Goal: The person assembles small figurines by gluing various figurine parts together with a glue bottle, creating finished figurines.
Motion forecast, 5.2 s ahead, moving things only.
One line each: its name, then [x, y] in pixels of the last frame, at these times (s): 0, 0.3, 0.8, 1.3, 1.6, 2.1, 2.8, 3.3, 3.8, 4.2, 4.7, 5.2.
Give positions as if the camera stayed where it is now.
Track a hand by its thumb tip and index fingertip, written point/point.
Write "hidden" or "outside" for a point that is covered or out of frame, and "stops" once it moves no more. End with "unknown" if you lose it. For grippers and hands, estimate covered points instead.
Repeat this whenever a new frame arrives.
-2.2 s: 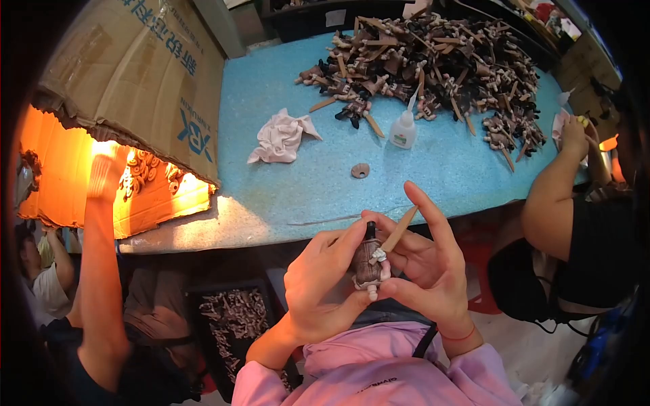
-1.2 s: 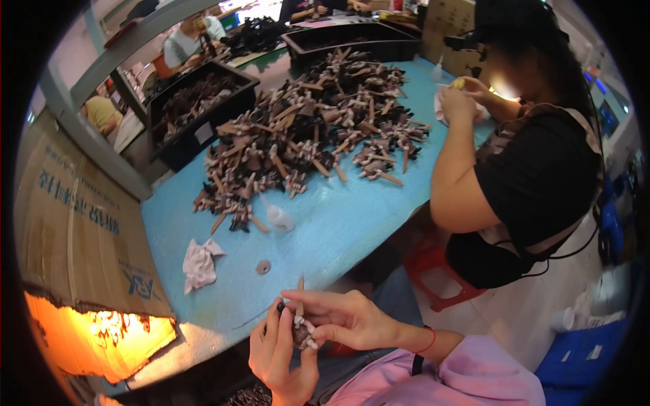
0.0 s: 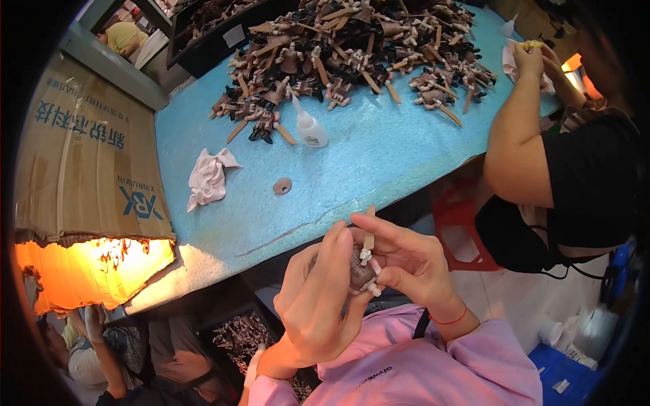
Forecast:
brown figurine with a tan sword: [363, 269] [370, 272] [364, 270] [355, 270] [333, 262] [325, 274] [323, 283] [330, 283] [333, 297] [331, 312] [327, 292] [329, 281]
left hand: [361, 287]/[339, 233] [372, 290]/[350, 233] [364, 291]/[347, 229] [358, 290]/[334, 234] [353, 284]/[298, 219] [277, 293]/[326, 212] [258, 278]/[317, 259] [283, 267]/[323, 263] [276, 306]/[345, 273] [306, 344]/[348, 274] [349, 328]/[324, 259] [345, 300]/[323, 254]
right hand: [373, 278]/[357, 215] [378, 279]/[362, 214] [378, 280]/[364, 210] [367, 286]/[359, 211] [354, 280]/[353, 197] [376, 265]/[387, 189] [346, 308]/[350, 275] [339, 307]/[351, 275] [349, 311]/[349, 284] [353, 319]/[348, 288] [360, 288]/[368, 196] [345, 296]/[361, 173]

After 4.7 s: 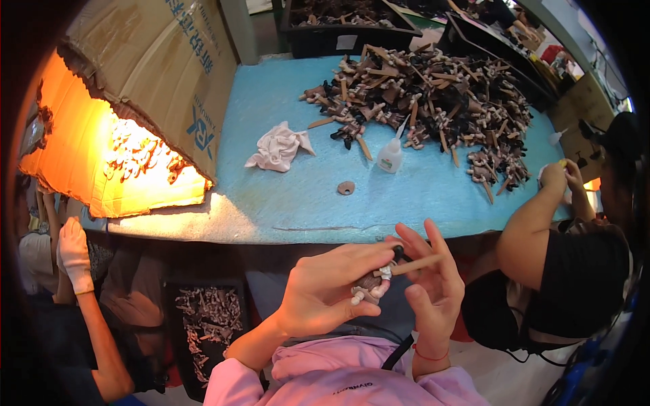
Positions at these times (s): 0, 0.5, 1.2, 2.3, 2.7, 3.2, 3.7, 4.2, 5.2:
brown figurine with a tan sword: [374, 283] [376, 276] [384, 278] [392, 274] [391, 274] [390, 275] [393, 276] [392, 273] [392, 269]
left hand: [383, 319]/[390, 253] [376, 299]/[382, 251] [370, 294]/[388, 254] [383, 284]/[404, 252] unknown
right hand: [402, 289]/[429, 222] [387, 291]/[430, 204] [398, 288]/[430, 203] [393, 288]/[422, 208] [393, 290]/[424, 210] [392, 287]/[420, 212] [391, 288]/[424, 214] [392, 287]/[422, 211] [394, 280]/[426, 207]

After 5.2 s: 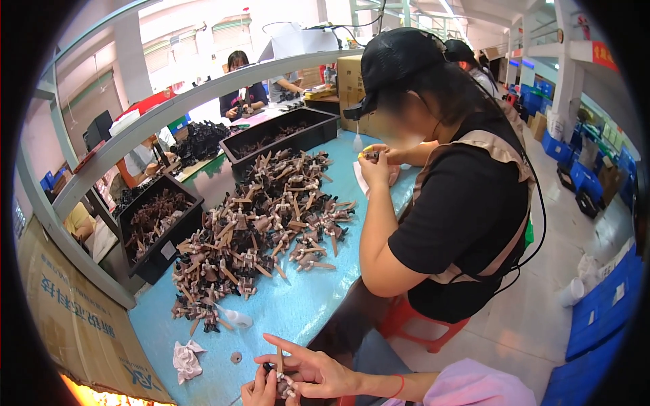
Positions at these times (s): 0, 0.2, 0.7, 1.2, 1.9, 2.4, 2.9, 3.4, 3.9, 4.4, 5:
left hand: [290, 390]/[274, 373] [291, 390]/[272, 374] [295, 392]/[276, 375] [297, 391]/[276, 372] [296, 390]/[276, 371] [293, 389]/[277, 366] [260, 393]/[280, 365] [248, 380]/[285, 367] [252, 380]/[290, 373] [247, 383]/[292, 372] [282, 402]/[311, 397]
right hand: [296, 388]/[268, 337] [298, 389]/[268, 339] [301, 389]/[272, 339] [300, 388]/[273, 337] [299, 387]/[274, 334] [303, 382]/[276, 325] [298, 377]/[276, 331] [291, 382]/[283, 363] [291, 394]/[293, 374] [285, 381]/[289, 372] [156, 182]/[173, 179]

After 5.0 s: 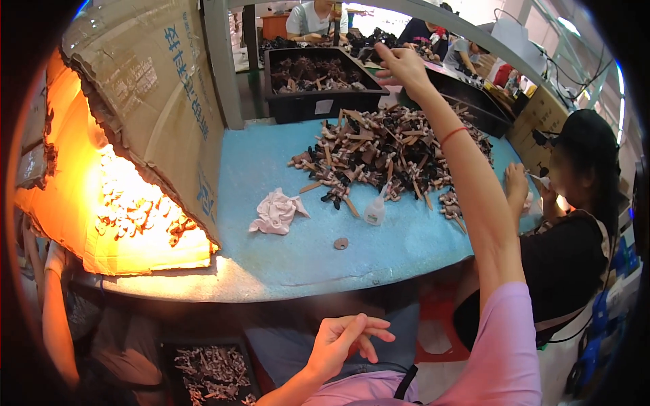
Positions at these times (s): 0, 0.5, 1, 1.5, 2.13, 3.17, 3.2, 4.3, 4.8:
brown figurine with a tan sword: hidden hidden hidden [422, 204] [399, 282] [274, 345] [274, 349] [328, 333] [352, 314]
white plastic glue bottle: [375, 211] [375, 211] [375, 211] [375, 211] [375, 211] [375, 211] [375, 211] [389, 213] [441, 286]
left hand: [361, 317]/[384, 327] [358, 320]/[381, 328] [359, 323]/[381, 329] [365, 324]/[386, 328] [381, 299]/[392, 284] [258, 354]/[269, 324] [258, 359]/[269, 328] [316, 342]/[328, 320] [358, 324]/[355, 306]
right hand: [375, 47]/[383, 58] [399, 123]/[400, 126] [402, 192]/[394, 180] [420, 198]/[420, 189] [411, 303]/[407, 295] [376, 214]/[380, 190] [373, 213]/[378, 189] [379, 221]/[382, 210] [443, 292]/[434, 285]

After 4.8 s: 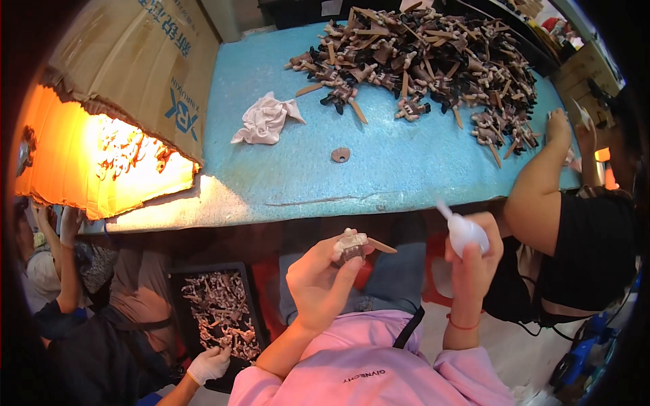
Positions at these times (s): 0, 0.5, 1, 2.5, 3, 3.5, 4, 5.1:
brown figurine with a tan sword: [350, 248] [358, 231] [360, 234] [358, 241] [358, 246] stops
white plastic glue bottle: [466, 233] [466, 274] [460, 278] [453, 294] [469, 285] [463, 290] [467, 296] [465, 291]
left hand: [356, 262]/[354, 238] [354, 237]/[349, 211] [351, 240]/[350, 215] [356, 246]/[353, 222] [360, 251]/[351, 225] [361, 251]/[354, 229] stops
right hand: [468, 241]/[458, 228] [442, 299]/[463, 264] [435, 299]/[456, 266] [431, 317]/[452, 283] [450, 322]/[462, 286] [436, 309]/[458, 278] stops

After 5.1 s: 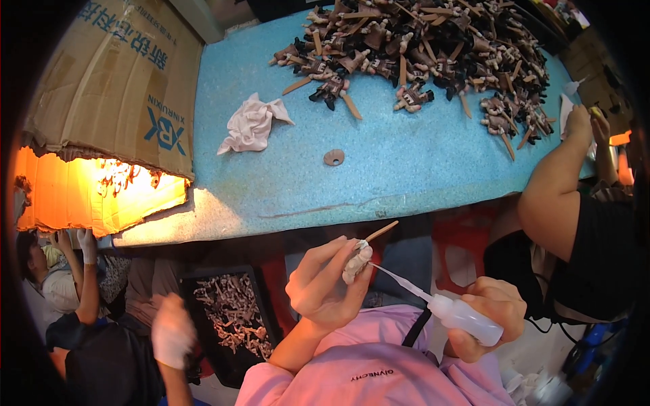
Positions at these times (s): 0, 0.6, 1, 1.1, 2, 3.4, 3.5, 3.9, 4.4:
brown figurine with a tan sword: [357, 261] [360, 258] [358, 258] [357, 258] [353, 259] [337, 259] [321, 262] [290, 274] [277, 278]
white plastic glue bottle: [467, 319] [450, 323] [447, 326] [457, 322] [455, 314] [482, 234] [459, 188] [391, 117] [389, 114]
left hand: [359, 264]/[351, 243] [364, 266]/[353, 241] [362, 265]/[351, 241] [362, 266]/[352, 243] [360, 267]/[349, 246] [345, 269]/[334, 252] [330, 273]/[321, 258] [300, 282]/[291, 268] [289, 286]/[275, 271]
right hand: [439, 331]/[465, 300] [427, 343]/[455, 302] [419, 336]/[446, 306] [430, 334]/[457, 303] [429, 331]/[456, 296] [483, 251]/[474, 213] [453, 204]/[453, 173] [392, 133]/[398, 111] [349, 153]/[339, 141]

